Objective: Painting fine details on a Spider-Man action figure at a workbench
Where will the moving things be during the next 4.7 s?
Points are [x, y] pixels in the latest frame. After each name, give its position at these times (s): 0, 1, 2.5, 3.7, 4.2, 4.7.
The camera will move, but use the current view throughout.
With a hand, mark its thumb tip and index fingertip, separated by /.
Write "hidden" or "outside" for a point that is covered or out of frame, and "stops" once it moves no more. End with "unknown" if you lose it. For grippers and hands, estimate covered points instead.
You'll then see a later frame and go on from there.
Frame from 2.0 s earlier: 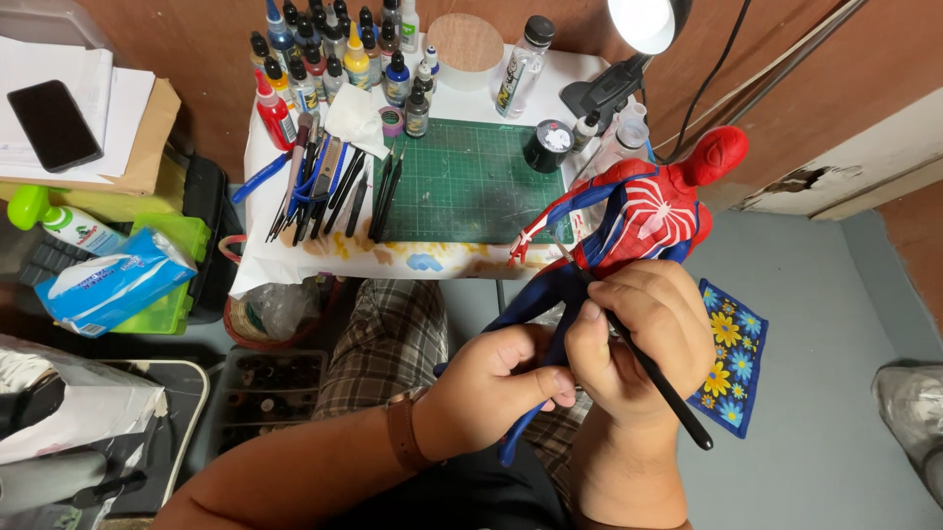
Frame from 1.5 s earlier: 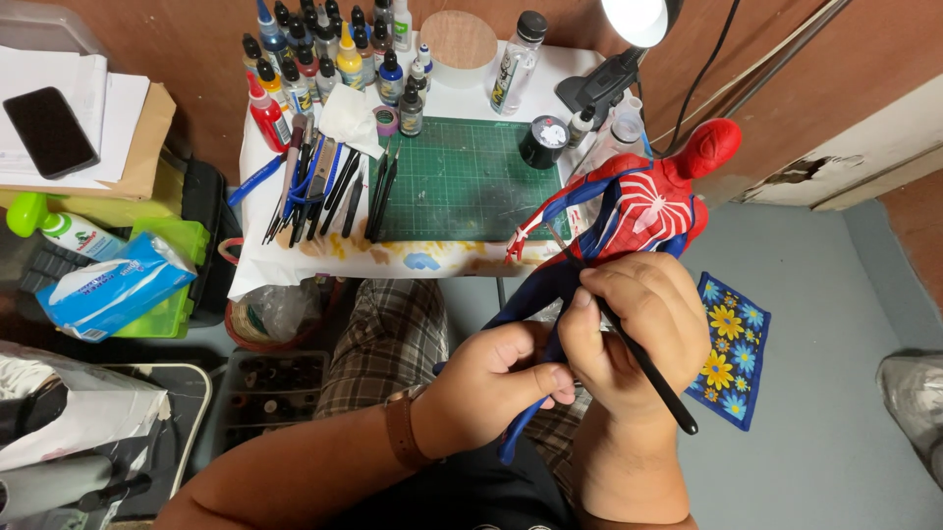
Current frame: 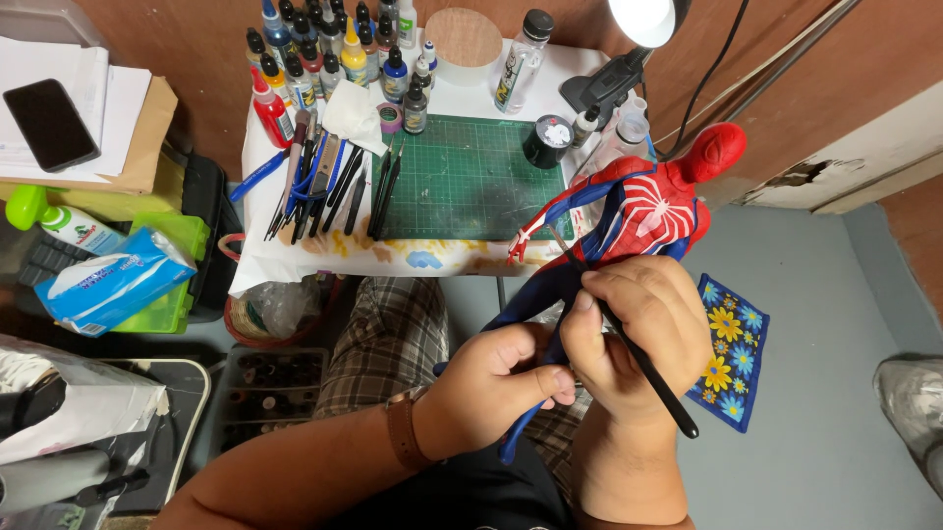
Spider-Man action figure: [581, 259] [578, 259] [411, 127] [396, 123] [400, 101] [445, 115]
long black paintbrush: [623, 334] [617, 332] hidden [605, 374] stops
left hand: [566, 378]/[572, 381] [566, 376]/[571, 379] [448, 210]/[463, 187] [441, 186]/[451, 172] [445, 159]/[454, 147] [486, 198]/[491, 177]

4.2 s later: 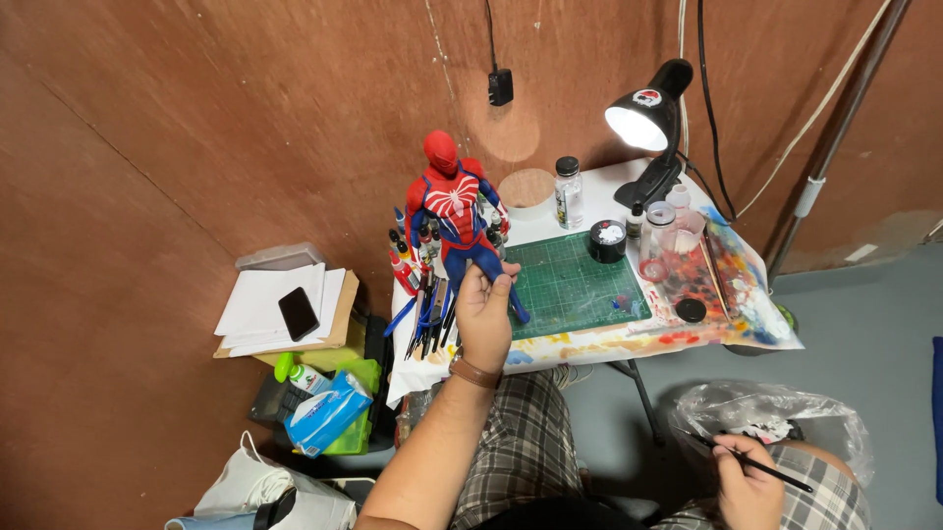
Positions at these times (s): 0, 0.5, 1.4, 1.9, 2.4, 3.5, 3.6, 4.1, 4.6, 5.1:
Spider-Man action figure: [466, 249] [490, 249] [519, 258] [511, 259] [509, 257] [501, 234] [499, 233] [521, 269] [484, 238] [520, 194]
long black paintbrush: [748, 462] [752, 462] [753, 463] [749, 461] [745, 459] [744, 457] [744, 458] [686, 424] [695, 349] [673, 331]
left hand: [503, 277]/[508, 267] [531, 296]/[534, 281] [554, 317]/[561, 315] [549, 311]/[556, 315] [548, 308]/[555, 313] [522, 282]/[539, 266] [520, 282]/[537, 266] [548, 313]/[561, 300] [497, 287]/[521, 276] [528, 234]/[552, 218]
right hand: [722, 448]/[717, 439] [721, 448]/[718, 439] [725, 451]/[719, 442] [725, 452]/[719, 444] [724, 451]/[719, 443] [720, 447]/[715, 440] [721, 448]/[715, 441] [658, 399]/[660, 387] [671, 331]/[668, 321] [660, 321]/[660, 317]

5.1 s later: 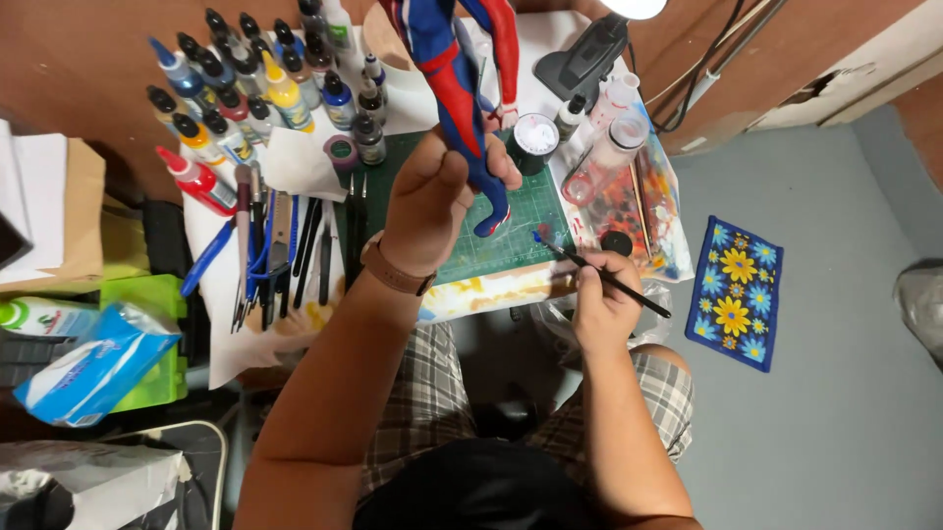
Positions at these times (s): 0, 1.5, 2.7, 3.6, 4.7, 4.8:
Spider-Man action figure: [442, 66] [447, 85] [432, 270] [427, 276] stops
long black paintbrush: [606, 277] [651, 295] outside outside outside outside
left hand: [456, 152]/[491, 121] [460, 176]/[494, 149] [501, 401]/[540, 330] stops
right hand: [591, 263]/[593, 258] [634, 283]/[634, 270] outside/[682, 527] outside/[677, 520] outside/[666, 513] outside/[663, 512]

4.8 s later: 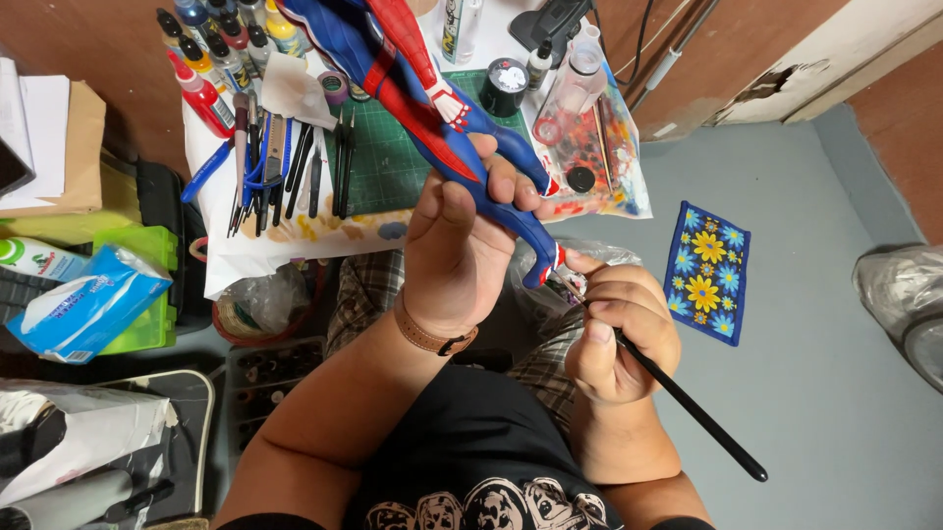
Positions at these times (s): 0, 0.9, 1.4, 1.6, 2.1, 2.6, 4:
Spider-Man action figure: [398, 79] [397, 80] [399, 79] [400, 78] [404, 77] [403, 78] [391, 43]
long black paintbrush: [659, 375] [658, 375] [660, 372] [659, 372] [662, 374] [659, 375] [573, 187]
left hand: [458, 193]/[490, 149] [456, 194]/[488, 151] [457, 193]/[489, 150] [461, 193]/[492, 151] [463, 192]/[494, 151] [461, 193]/[494, 150] [411, 111]/[437, 94]
right hand: [602, 322]/[597, 314] [600, 323]/[596, 314] [599, 321]/[594, 316] [601, 319]/[596, 313] [604, 320]/[599, 314] [600, 322]/[597, 317] [545, 179]/[543, 172]

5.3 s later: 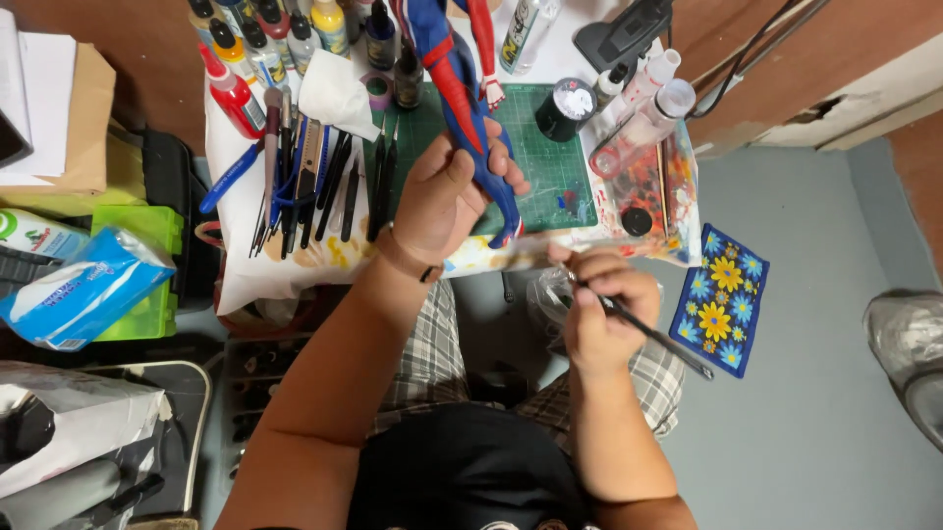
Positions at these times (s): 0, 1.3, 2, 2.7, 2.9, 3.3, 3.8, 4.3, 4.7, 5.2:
Spider-Man action figure: [441, 59] [478, 150] stops
long black paintbrush: [634, 321] [716, 505] [710, 504] stops
left hand: [466, 156]/[497, 134] [524, 282]/[558, 235] stops
right hand: [578, 290]/[598, 289] [650, 443]/[667, 446] [643, 437]/[659, 439] [645, 439]/[658, 438] [645, 440]/[660, 438] [643, 437]/[657, 439] stops

